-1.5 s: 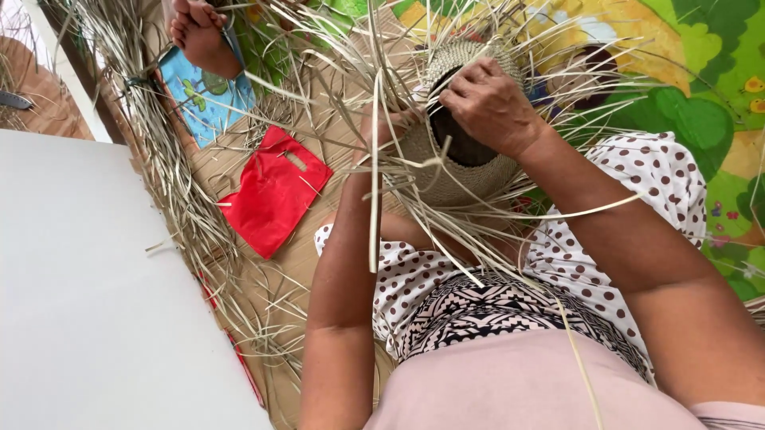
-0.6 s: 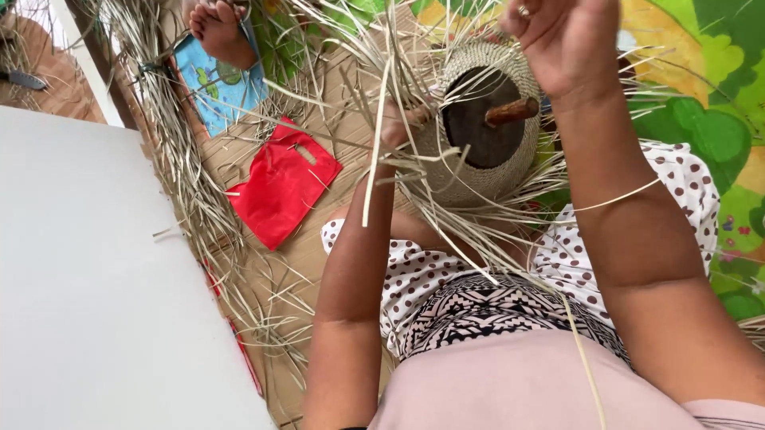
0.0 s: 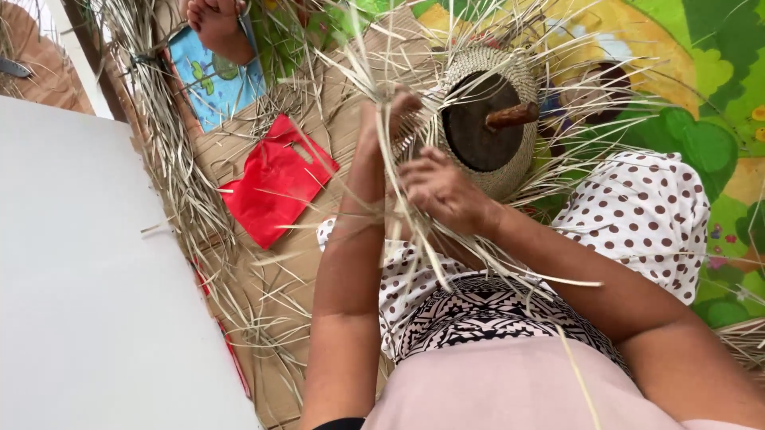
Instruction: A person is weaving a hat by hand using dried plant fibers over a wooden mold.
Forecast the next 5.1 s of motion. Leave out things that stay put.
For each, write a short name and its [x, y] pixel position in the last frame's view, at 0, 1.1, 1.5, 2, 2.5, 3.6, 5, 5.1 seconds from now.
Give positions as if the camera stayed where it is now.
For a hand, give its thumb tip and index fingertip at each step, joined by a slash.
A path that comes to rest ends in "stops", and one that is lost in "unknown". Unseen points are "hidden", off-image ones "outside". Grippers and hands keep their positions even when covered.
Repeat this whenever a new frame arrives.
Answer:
dark wooden mold with handle: [484, 121] [484, 121] [480, 129] [471, 131] [466, 140] stops
left hand: [421, 102]/[416, 98] [439, 142]/[422, 145] [433, 158]/[417, 161] [438, 176]/[423, 174] [442, 117]/[431, 121] [442, 117]/[437, 121] [399, 179]/[400, 177] [401, 178]/[402, 176]
right hand: [410, 200]/[418, 208] [484, 208]/[479, 214] [495, 120]/[508, 110] [502, 112]/[496, 116] [452, 110]/[453, 103] [441, 124]/[445, 119] [488, 180]/[490, 132] [469, 184]/[464, 140]

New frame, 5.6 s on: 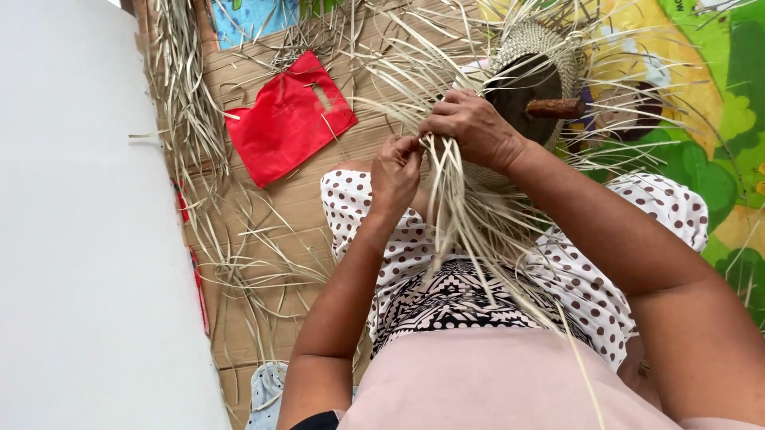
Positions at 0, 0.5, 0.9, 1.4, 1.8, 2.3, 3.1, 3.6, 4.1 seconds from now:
left hand: [421, 146]/[425, 148] [427, 144]/[429, 146] [425, 140]/[429, 138] [426, 139]/[420, 138] [425, 136]/[427, 132] [436, 135]/[439, 139] [432, 123]/[435, 131] [434, 128]/[439, 140] [441, 128]/[441, 116]
right hand: [423, 135]/[424, 134] [422, 135]/[415, 134] [435, 150]/[428, 138] [440, 142]/[439, 148] [406, 132]/[419, 120] [422, 107]/[430, 115] [422, 121]/[442, 114] [457, 139]/[445, 140] [450, 130]/[448, 131]

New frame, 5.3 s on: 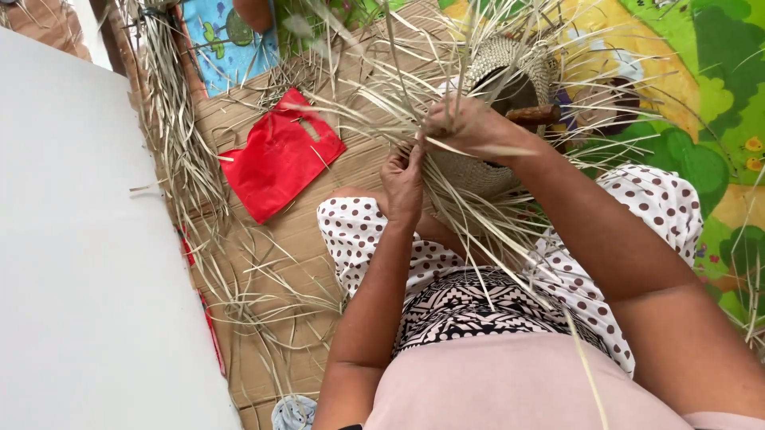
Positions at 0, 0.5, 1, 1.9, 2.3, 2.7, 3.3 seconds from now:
left hand: [425, 142]/[425, 145] [428, 138]/[432, 150] [425, 143]/[429, 135] [430, 138]/[429, 141] [436, 132]/[434, 138] [444, 128]/[444, 137] [443, 125]/[441, 135]
right hand: [436, 142]/[424, 142] [420, 127]/[434, 122] [436, 140]/[427, 128] [437, 144]/[437, 143] [420, 116]/[418, 114] [443, 119]/[442, 121] [451, 127]/[446, 122]

